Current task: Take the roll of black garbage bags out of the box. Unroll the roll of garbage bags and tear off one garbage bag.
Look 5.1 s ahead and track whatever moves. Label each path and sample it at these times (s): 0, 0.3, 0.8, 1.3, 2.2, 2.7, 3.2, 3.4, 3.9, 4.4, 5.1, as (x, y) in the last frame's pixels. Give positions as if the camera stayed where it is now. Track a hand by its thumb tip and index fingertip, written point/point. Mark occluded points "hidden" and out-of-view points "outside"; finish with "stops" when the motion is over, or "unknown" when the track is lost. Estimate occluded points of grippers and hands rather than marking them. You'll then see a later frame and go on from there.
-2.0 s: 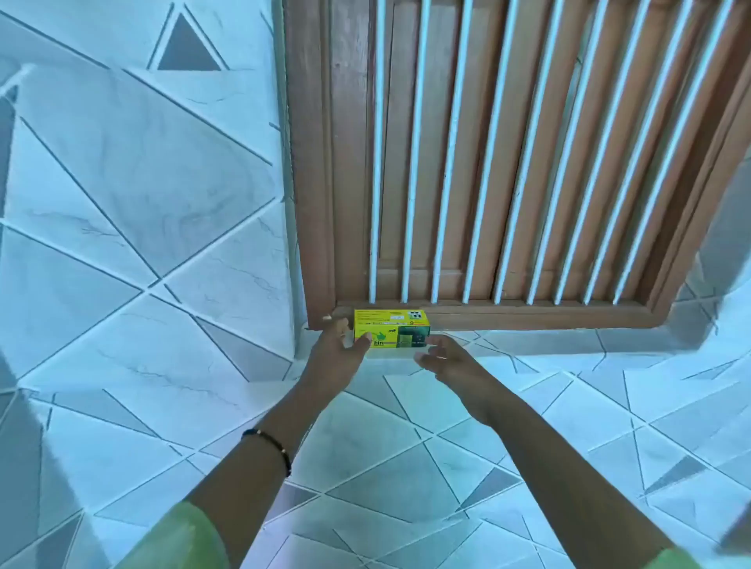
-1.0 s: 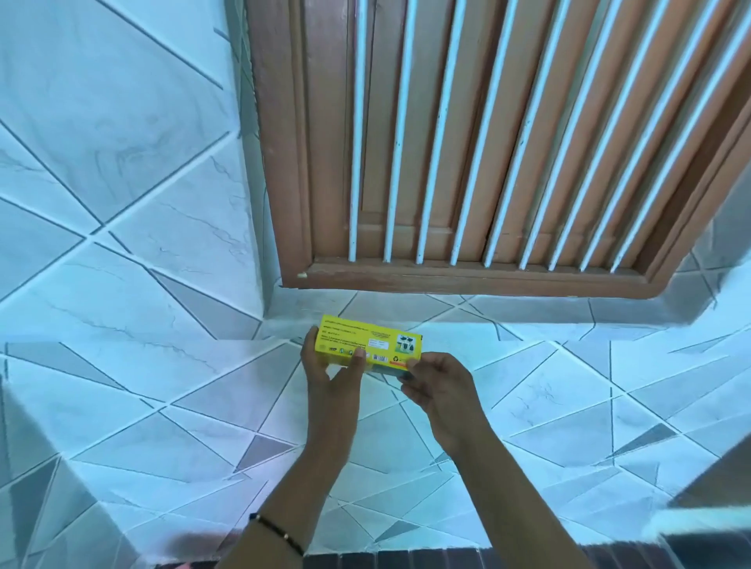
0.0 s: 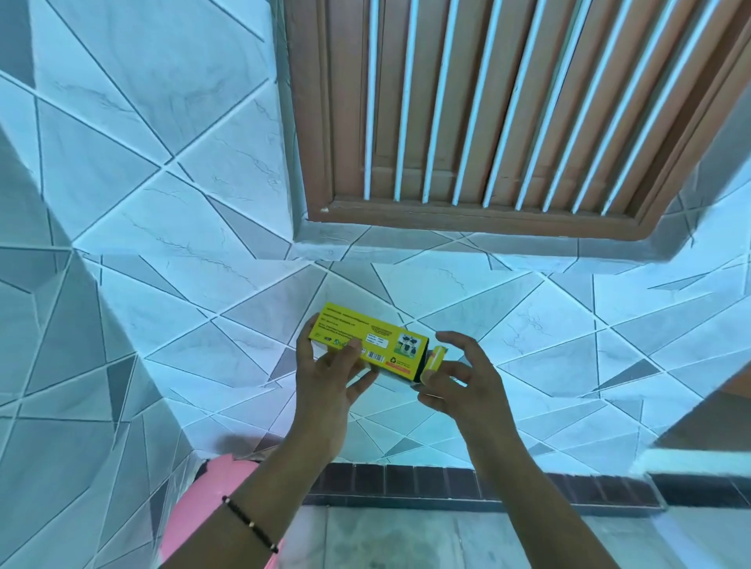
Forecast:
yellow garbage bag box: (368, 341) (342, 341) (320, 348) (349, 331) (350, 218) (366, 221) stops
roll of black garbage bags: hidden hidden hidden hidden (442, 320) (429, 317) (429, 341) (418, 359) (395, 396) (388, 382) (411, 409)
left hand: (360, 344)/(332, 314) (333, 344)/(308, 319) (309, 347)/(287, 329) (342, 332)/(304, 290) (357, 213)/(321, 205) (365, 209)/(321, 209) (423, 332)/(417, 312) (411, 372)/(410, 348) (392, 393)/(389, 387) (392, 399)/(393, 383) (392, 385)/(393, 400)
right hand: (424, 374)/(430, 337) (414, 374)/(413, 363) (394, 376)/(381, 376) (367, 389)/(374, 360) (447, 329)/(447, 325) (436, 327)/(433, 320) (441, 341)/(459, 329) (427, 354)/(440, 345) (400, 382)/(404, 383) (394, 381)/(383, 381) (414, 378)/(400, 378)

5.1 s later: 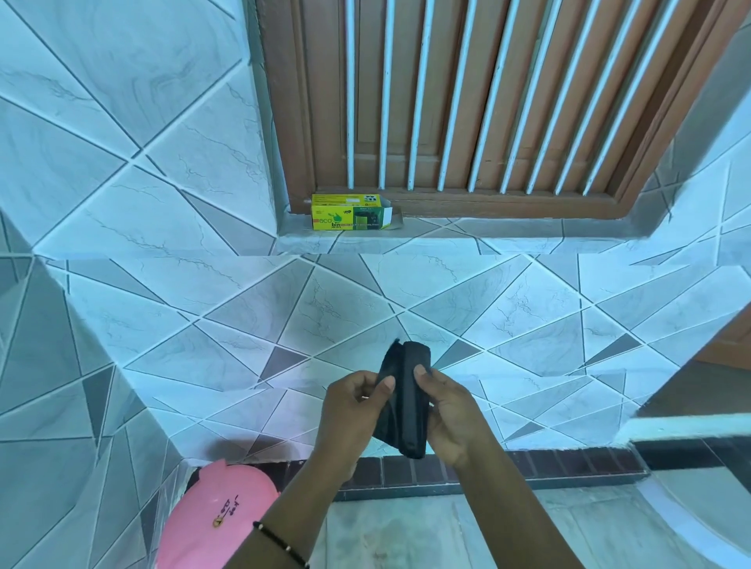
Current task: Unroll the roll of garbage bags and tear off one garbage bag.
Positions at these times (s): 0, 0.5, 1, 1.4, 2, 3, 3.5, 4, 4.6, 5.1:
roll of black garbage bags: (413, 399) (453, 399) (450, 417) (452, 399) (423, 412) (420, 411) (457, 395) (435, 402) (446, 379) (454, 378)
single black garbage bag: hidden (384, 395) (377, 406) (351, 397) (396, 430) (353, 464) (343, 429) (357, 442) (367, 419) (336, 434)
left hand: (392, 377)/(394, 391) (347, 366)/(349, 377) (363, 380)/(354, 380) (298, 369)/(289, 370) (388, 378)/(389, 384) (385, 365)/(379, 381) (353, 358)/(348, 373) (383, 363)/(376, 378) (361, 352)/(349, 369) (360, 363)/(347, 378)
right hand: (414, 367)/(399, 369) (432, 385)/(424, 376) (421, 394)/(407, 393) (433, 387)/(423, 376) (394, 379)/(383, 382) (386, 382)/(373, 378) (428, 377)/(412, 372) (402, 381)/(390, 379) (431, 361)/(407, 364) (418, 372)/(412, 364)

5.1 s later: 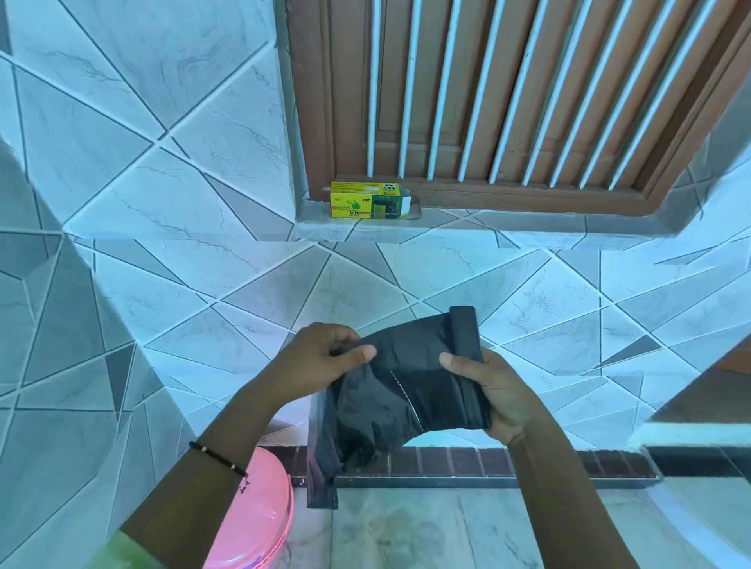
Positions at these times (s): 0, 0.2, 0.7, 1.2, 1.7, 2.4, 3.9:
roll of black garbage bags: (469, 367) (470, 369) (458, 367) (452, 360) (441, 374) (425, 380) (437, 386)
single black garbage bag: (350, 417) (353, 425) (359, 440) (403, 386) (382, 438) (350, 461) (371, 434)
left hand: (376, 349)/(361, 363) (385, 371)/(375, 382) (375, 370)/(385, 375) (378, 372)/(433, 441) (379, 363)/(379, 362) (382, 379)/(380, 372) (356, 351)/(380, 358)
right hand: (434, 359)/(427, 353) (436, 362)/(433, 356) (428, 362)/(428, 352) (424, 345)/(428, 343) (396, 382)/(403, 358) (395, 398)/(401, 382) (400, 381)/(398, 374)

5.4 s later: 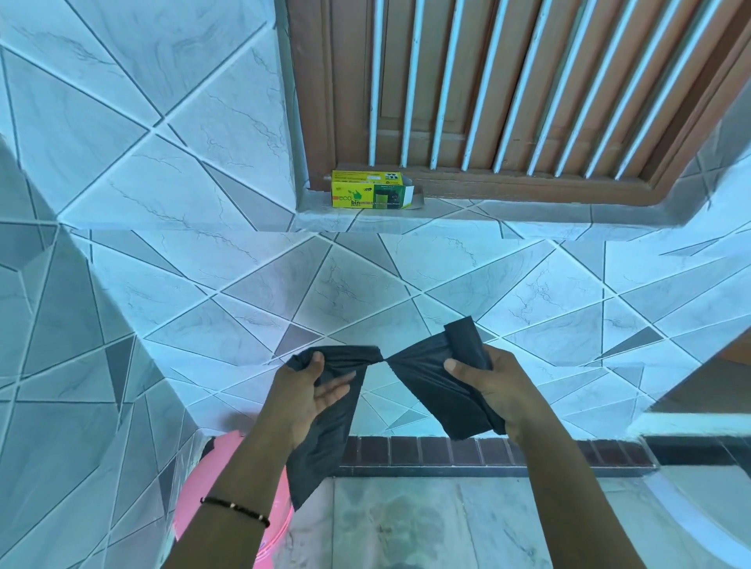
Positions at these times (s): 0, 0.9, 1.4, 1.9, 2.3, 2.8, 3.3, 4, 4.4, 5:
roll of black garbage bags: (479, 374) (462, 352) (472, 347) (436, 367) (430, 359) (404, 371) (391, 363) (400, 362) (399, 368) (367, 325)
single black garbage bag: (325, 422) (392, 460) (347, 438) (359, 474) (337, 468) (333, 477) (333, 463) (327, 475) (334, 460) (304, 441)
left hand: (324, 353)/(335, 355) (398, 360)/(419, 358) (382, 338)/(396, 333) (407, 345)/(409, 363) (366, 338)/(380, 356) (365, 355)/(375, 359) (358, 348)/(369, 358) (357, 367)/(373, 348) (361, 353)/(382, 351) (335, 312)/(342, 313)
right hand: (443, 360)/(443, 355) (437, 326)/(438, 337) (446, 322)/(438, 325) (411, 340)/(398, 343) (421, 348)/(426, 336) (432, 355)/(435, 358) (432, 346)/(410, 357) (427, 374)/(418, 353) (430, 355)/(423, 353) (387, 334)/(386, 319)

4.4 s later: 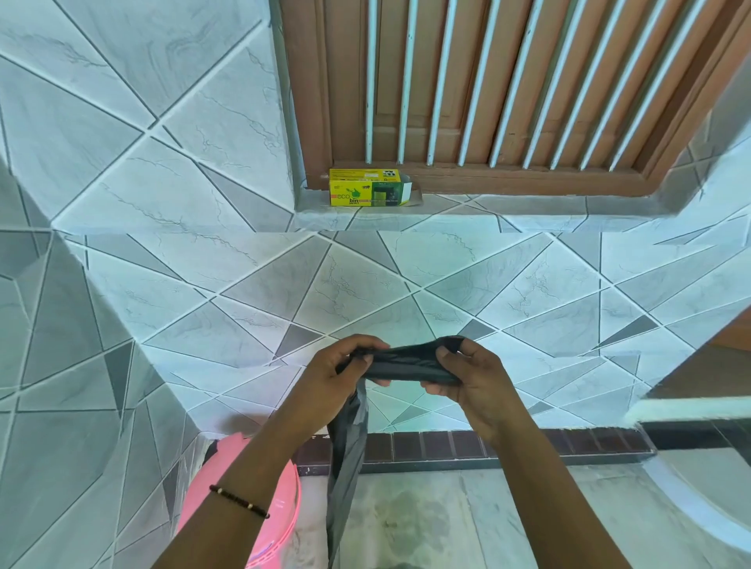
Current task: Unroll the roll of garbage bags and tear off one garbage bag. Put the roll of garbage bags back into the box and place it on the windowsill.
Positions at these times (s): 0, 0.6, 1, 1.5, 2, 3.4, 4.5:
yellow garbage bag box: (366, 188) (366, 188) (366, 188) (367, 186) (362, 223) (322, 266) (314, 302)
roll of black garbage bags: (406, 365) (372, 323) (414, 256) (448, 200) (441, 200) (381, 278) hidden
single black garbage bag: (346, 458) (315, 440) (323, 335) (346, 285) (351, 295) (296, 381) (323, 399)
left hand: (368, 351)/(389, 348) (340, 310)/(347, 312) (367, 238)/(358, 235) (386, 197)/(375, 170) (387, 236)/(368, 207) (313, 266)/(276, 241) (278, 296)/(294, 306)
right hand: (436, 350)/(429, 348) (393, 331)/(392, 316) (429, 261)/(430, 250) (458, 208)/(464, 196) (456, 209)/(461, 192) (403, 282)/(408, 265) (356, 312)/(352, 271)

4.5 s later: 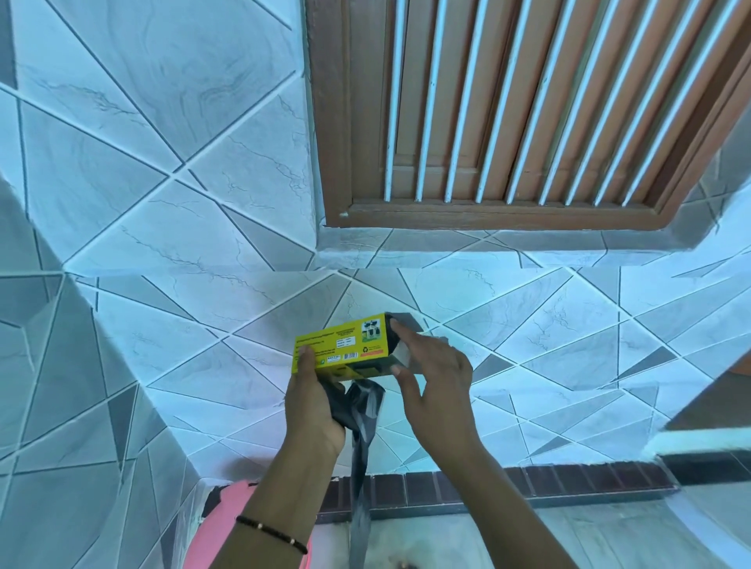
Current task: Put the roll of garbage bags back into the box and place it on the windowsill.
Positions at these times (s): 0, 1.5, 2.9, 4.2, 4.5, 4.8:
yellow garbage bag box: (345, 348) (367, 357) (374, 349) (390, 222) stops
single black garbage bag: (360, 458) (371, 477) (375, 463) (365, 322) (372, 320) (378, 348)
left hand: (307, 344)/(326, 354) (327, 352)/(343, 364) (351, 346)/(317, 319) (359, 231)/(352, 211) (363, 239)/(345, 218) (364, 249)/(348, 234)
right hand: (396, 362)/(392, 319) (432, 345)/(420, 336) (420, 361)/(406, 333) (423, 233)/(425, 224) (428, 241)/(426, 224) (362, 333)/(374, 298)

